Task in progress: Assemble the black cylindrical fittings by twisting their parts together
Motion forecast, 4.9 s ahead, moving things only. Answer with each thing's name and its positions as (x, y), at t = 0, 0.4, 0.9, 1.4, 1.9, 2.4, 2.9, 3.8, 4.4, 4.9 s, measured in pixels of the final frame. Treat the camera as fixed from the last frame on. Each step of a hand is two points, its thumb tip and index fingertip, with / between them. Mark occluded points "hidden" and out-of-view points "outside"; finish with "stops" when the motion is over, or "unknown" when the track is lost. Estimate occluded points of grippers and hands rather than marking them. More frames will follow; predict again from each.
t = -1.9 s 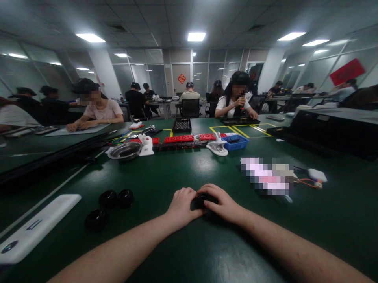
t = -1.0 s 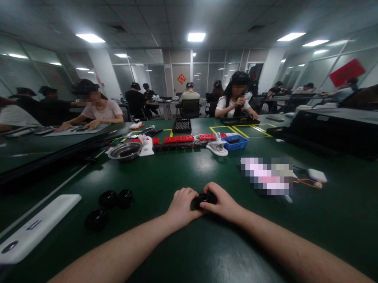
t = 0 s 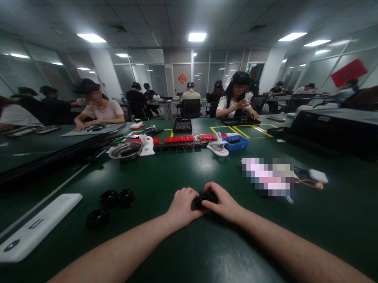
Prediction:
right hand: (204, 202)/(203, 192) (204, 201)/(203, 191) (204, 204)/(202, 190) (204, 204)/(203, 191) (213, 206)/(203, 189) unknown

